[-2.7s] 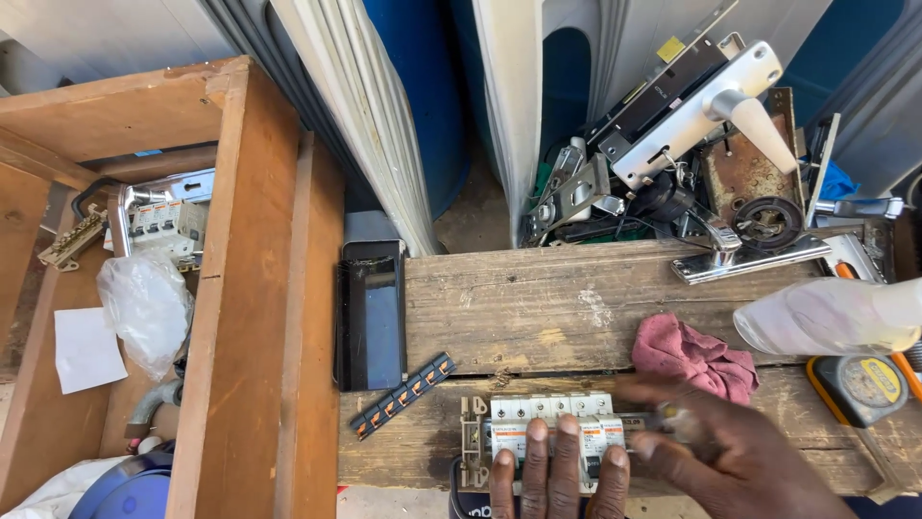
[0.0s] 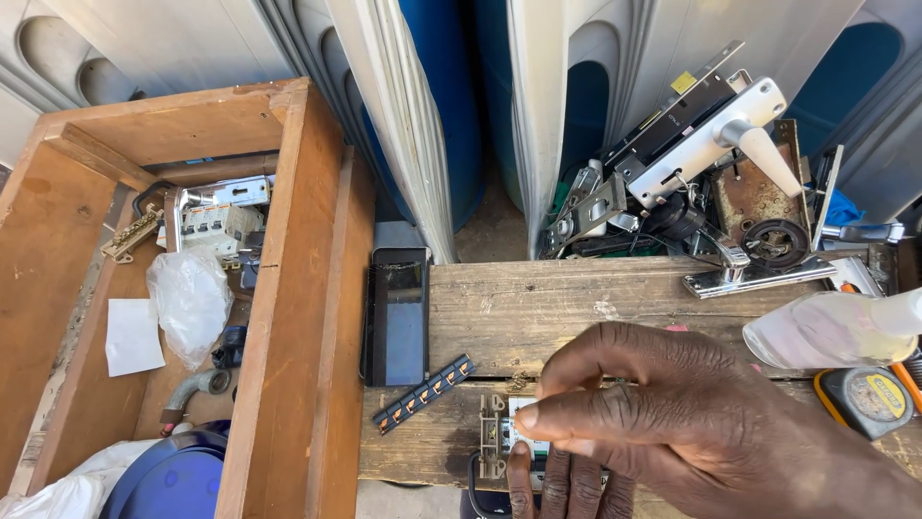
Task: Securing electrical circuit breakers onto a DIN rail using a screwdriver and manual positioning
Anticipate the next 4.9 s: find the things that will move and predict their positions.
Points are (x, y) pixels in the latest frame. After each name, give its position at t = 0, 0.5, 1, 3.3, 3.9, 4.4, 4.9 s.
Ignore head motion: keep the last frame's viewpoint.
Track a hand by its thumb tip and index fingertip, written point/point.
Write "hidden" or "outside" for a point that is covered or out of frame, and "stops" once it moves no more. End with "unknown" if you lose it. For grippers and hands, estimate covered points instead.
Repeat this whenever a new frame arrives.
clear-handled tester screwdriver: hidden (576, 416) (599, 388) hidden hidden (593, 374) (604, 377)
right hand: (586, 441)/(514, 395) (615, 441)/(543, 362) (624, 399)/(594, 325) (578, 432)/(530, 398) (581, 427)/(554, 383) (622, 388)/(597, 332) (616, 396)/(609, 334)

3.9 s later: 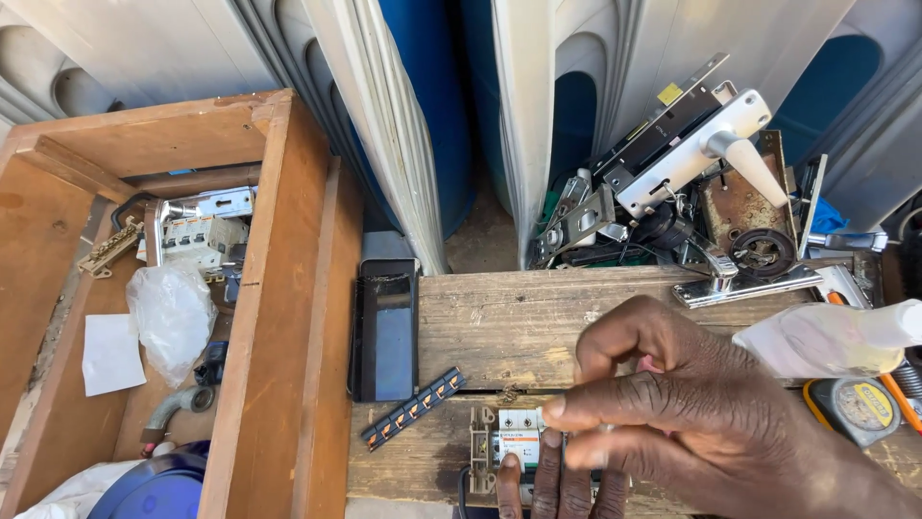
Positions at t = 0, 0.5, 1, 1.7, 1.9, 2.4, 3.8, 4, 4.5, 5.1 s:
clear-handled tester screwdriver: hidden (587, 397) (598, 398) (575, 423) (569, 425) (584, 439) (582, 419) stops
right hand: (575, 451)/(548, 408) (617, 411)/(591, 354) (611, 417)/(603, 355) (613, 456)/(575, 381) (599, 462)/(577, 407) (594, 492)/(554, 403) (588, 460)/(556, 373) (627, 420)/(567, 374) (612, 458)/(568, 379) (622, 426)/(577, 392)

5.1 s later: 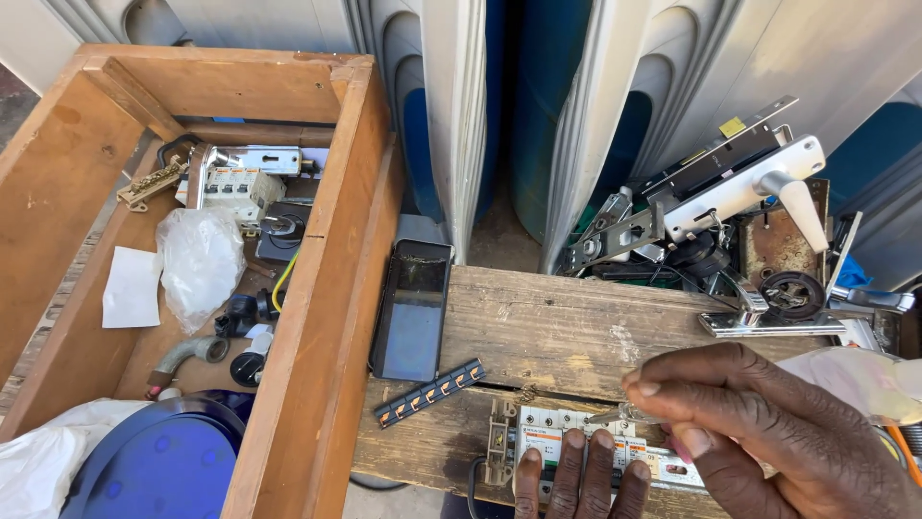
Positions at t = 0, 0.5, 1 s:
clear-handled tester screwdriver: (635, 414) (624, 414) (704, 394)
right hand: (679, 425)/(633, 388) (662, 439)/(627, 386) (733, 395)/(728, 327)

